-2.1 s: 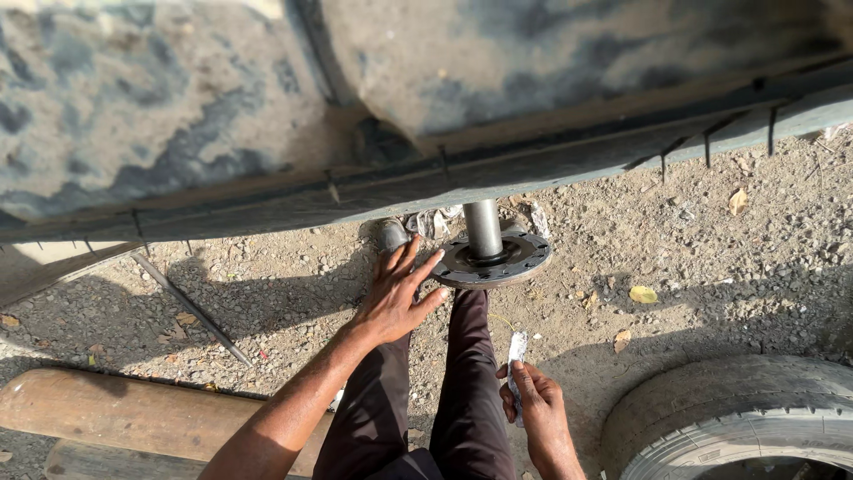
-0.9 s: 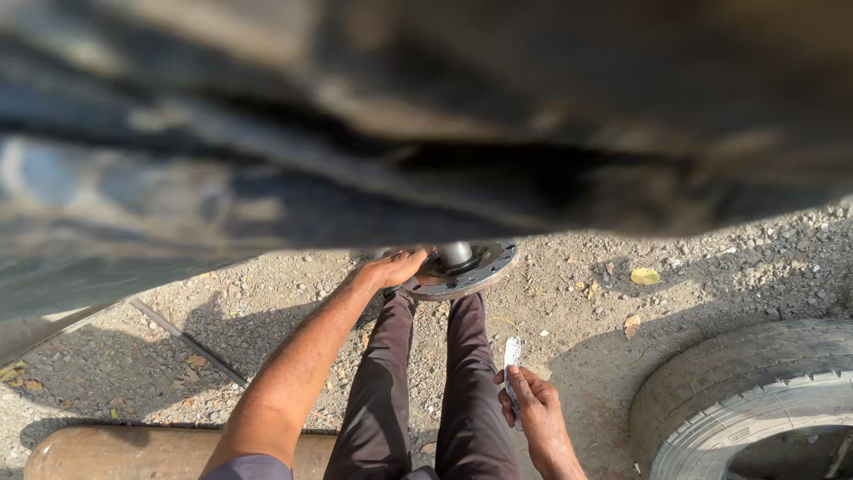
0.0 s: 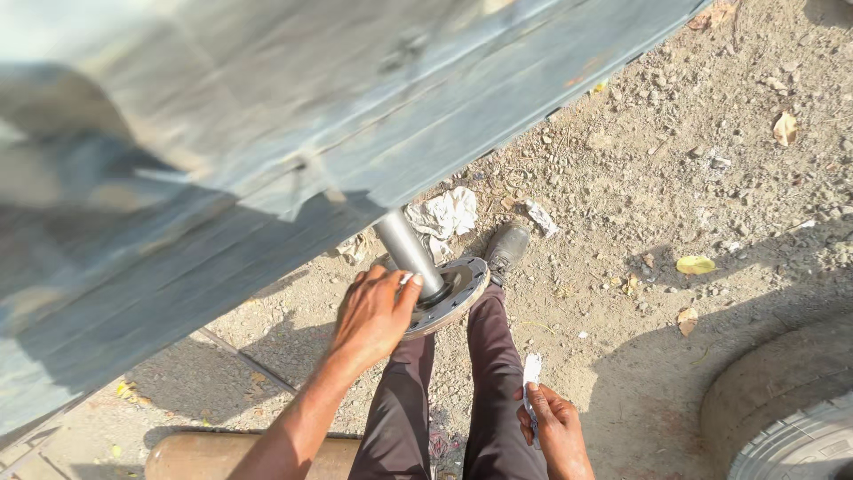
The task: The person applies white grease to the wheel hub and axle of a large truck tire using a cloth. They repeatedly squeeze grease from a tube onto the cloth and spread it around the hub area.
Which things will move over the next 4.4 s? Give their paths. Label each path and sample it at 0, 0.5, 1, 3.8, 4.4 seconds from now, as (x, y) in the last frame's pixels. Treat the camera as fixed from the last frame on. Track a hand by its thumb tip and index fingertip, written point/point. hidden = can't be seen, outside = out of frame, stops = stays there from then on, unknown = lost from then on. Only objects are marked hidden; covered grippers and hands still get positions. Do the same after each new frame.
flattened white grease tube: (530, 381) (565, 377) (556, 367) hidden hidden
left hand: (416, 282)/(406, 283) (477, 251)/(454, 262) (474, 243)/(452, 260) (422, 321)/(426, 319) (492, 303)/(491, 285)
right hand: (532, 387)/(516, 402) (564, 375)/(545, 387) (558, 367)/(538, 379) outside/(688, 463) (610, 229)/(612, 224)

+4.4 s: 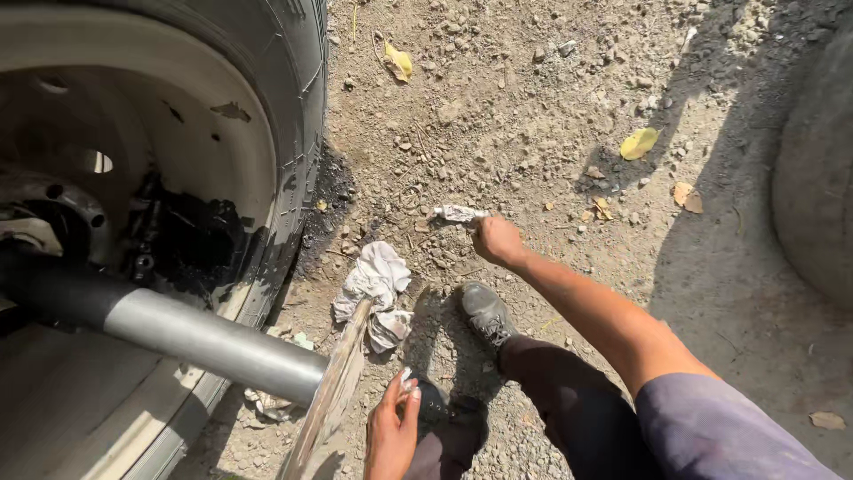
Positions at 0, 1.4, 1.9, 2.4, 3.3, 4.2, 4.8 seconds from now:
crumpled white cloth: (376, 291) (412, 403) (417, 402) (416, 393) (416, 373) (417, 362) (423, 359)
left hand: (416, 395)/(404, 375) (378, 397)/(357, 370) (383, 383)/(371, 376) (375, 380)/(357, 363) (376, 366)/(360, 355) (368, 361)/(361, 355) (372, 371)/(364, 361)
right hand: (479, 235)/(479, 230) (407, 385)/(410, 349) (409, 383)/(412, 363) (406, 376)/(410, 363) (409, 365)/(403, 349) (409, 364)/(406, 355) (409, 367)/(401, 349)

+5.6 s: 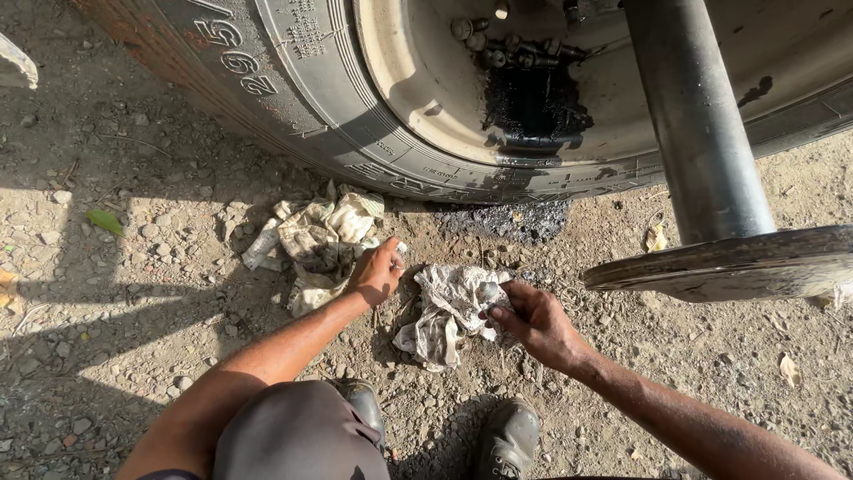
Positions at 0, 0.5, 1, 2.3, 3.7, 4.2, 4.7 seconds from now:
crumpled silver grease tube with nozzle: (494, 296) (509, 286) (507, 324) (447, 350) (468, 308) (474, 324) (478, 319)
crumpled white cloth: (448, 312) (471, 322) stops
left hand: (396, 267)/(400, 240) (382, 270)/(385, 241) (369, 274)/(365, 249) (459, 329)/(446, 320) (477, 324)/(462, 265) (463, 336)/(477, 272) (466, 325)/(486, 269)
right hand: (497, 313)/(492, 304) (510, 296)/(516, 284) (508, 323)/(509, 309) (471, 339)/(469, 347) (528, 317)/(514, 313) (531, 333)/(522, 324) (538, 341)/(525, 334)

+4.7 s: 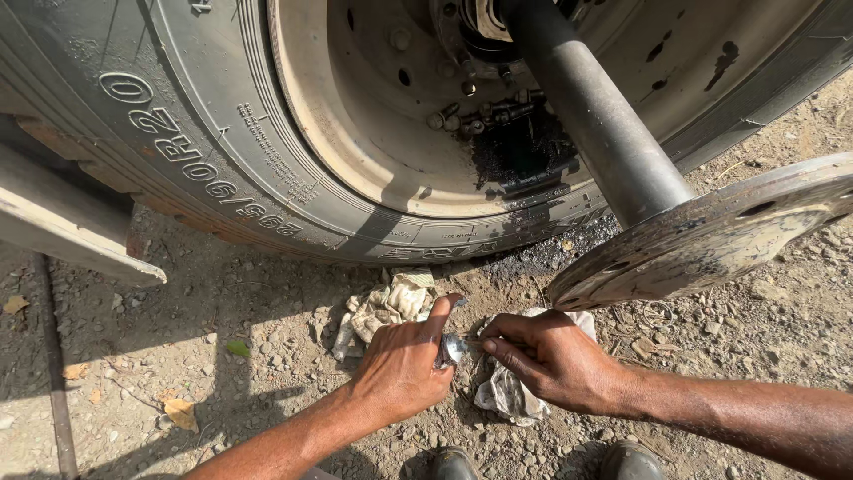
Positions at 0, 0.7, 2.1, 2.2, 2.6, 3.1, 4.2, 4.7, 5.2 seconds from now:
crumpled silver grease tube with nozzle: (449, 349) (450, 348) (455, 358) (461, 361) (457, 349) (432, 292) (435, 274) (443, 272) (440, 268)
left hand: (438, 357)/(446, 302) (435, 363)/(446, 300) (435, 352)/(451, 300) (433, 356)/(452, 303) (418, 335)/(432, 278) (452, 305)/(409, 249) (432, 277)/(414, 230) (439, 282)/(431, 242) (440, 278)/(442, 251)
right hand: (491, 353)/(486, 351) (495, 357)/(485, 342) (485, 368)/(489, 383) (486, 371)/(498, 383) (501, 360)/(508, 375) (532, 359)/(523, 320) (436, 276)/(416, 267) (444, 279)/(435, 254) (446, 277)/(435, 266)

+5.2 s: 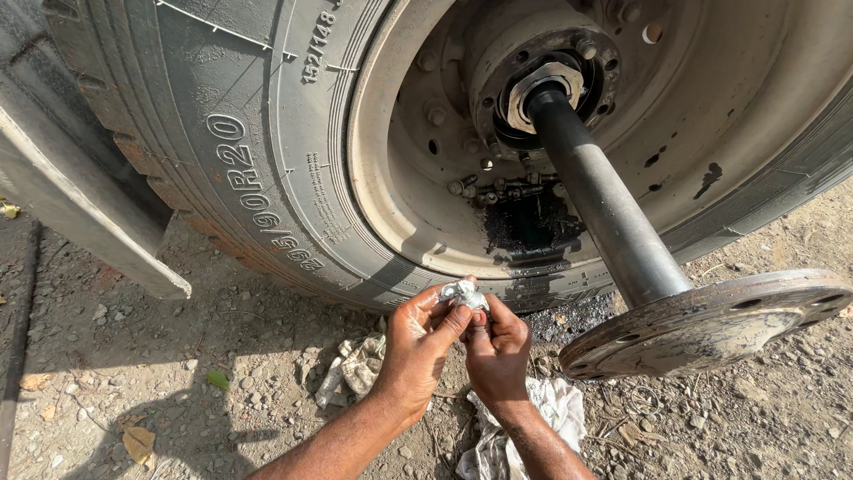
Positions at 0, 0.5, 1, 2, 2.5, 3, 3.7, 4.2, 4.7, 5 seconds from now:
crumpled silver grease tube with nozzle: (468, 301) (464, 297) (479, 322) (493, 315) (488, 314) (483, 314) (486, 312) (483, 311) (479, 306) (470, 302)
left hand: (470, 309)/(472, 285) (468, 301)/(464, 268) (498, 162)/(527, 95) (473, 164)/(509, 112) (469, 142)/(513, 87) (472, 155)/(507, 96) (460, 153)/(497, 95) (455, 172)/(481, 112) (458, 188)/(465, 124) (465, 241)/(439, 211)
right hand: (470, 311)/(462, 299) (471, 299)/(456, 305) (487, 297)/(473, 312) (500, 291)/(480, 304) (496, 292)/(477, 306) (492, 293)/(472, 306) (493, 291)/(474, 305) (491, 291)/(472, 304) (487, 292)/(466, 301) (476, 288)/(458, 298)

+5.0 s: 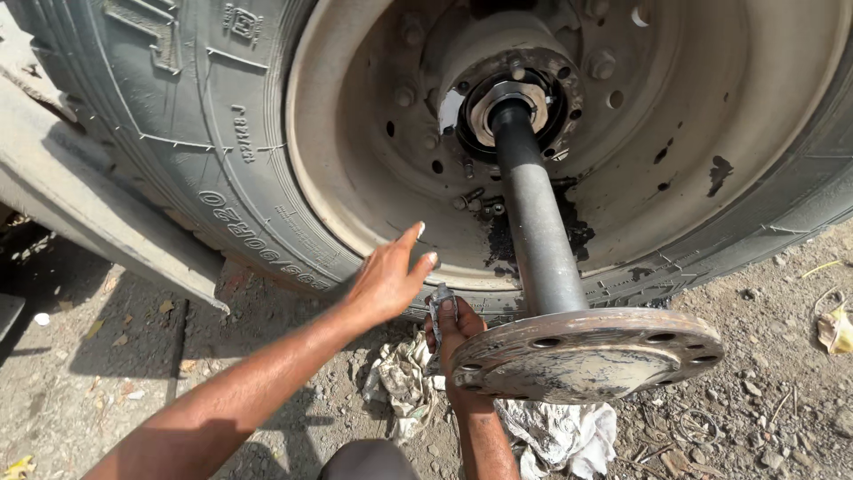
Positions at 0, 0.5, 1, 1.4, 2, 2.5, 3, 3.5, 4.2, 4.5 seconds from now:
crumpled silver grease tube with nozzle: (441, 313) (416, 300) (410, 295) (422, 295) (418, 293) (408, 277) (420, 268) (432, 278) (421, 271) (429, 283)
left hand: (431, 253)/(415, 223) (408, 293)/(421, 274) (390, 292)/(405, 283) (409, 289)/(412, 268) (407, 288)/(402, 257) (398, 268)/(394, 246) (418, 284)/(400, 240) (429, 292)/(406, 250) (414, 282)/(396, 238) (419, 288)/(407, 250)
right hand: (446, 300)/(430, 308) (418, 300)/(412, 287) (417, 306)/(423, 288) (423, 300)/(420, 294) (421, 299)/(430, 281) (413, 291)/(407, 279) (421, 295)/(411, 285) (428, 301)/(418, 296) (420, 285)/(403, 282) (431, 295)/(419, 297)

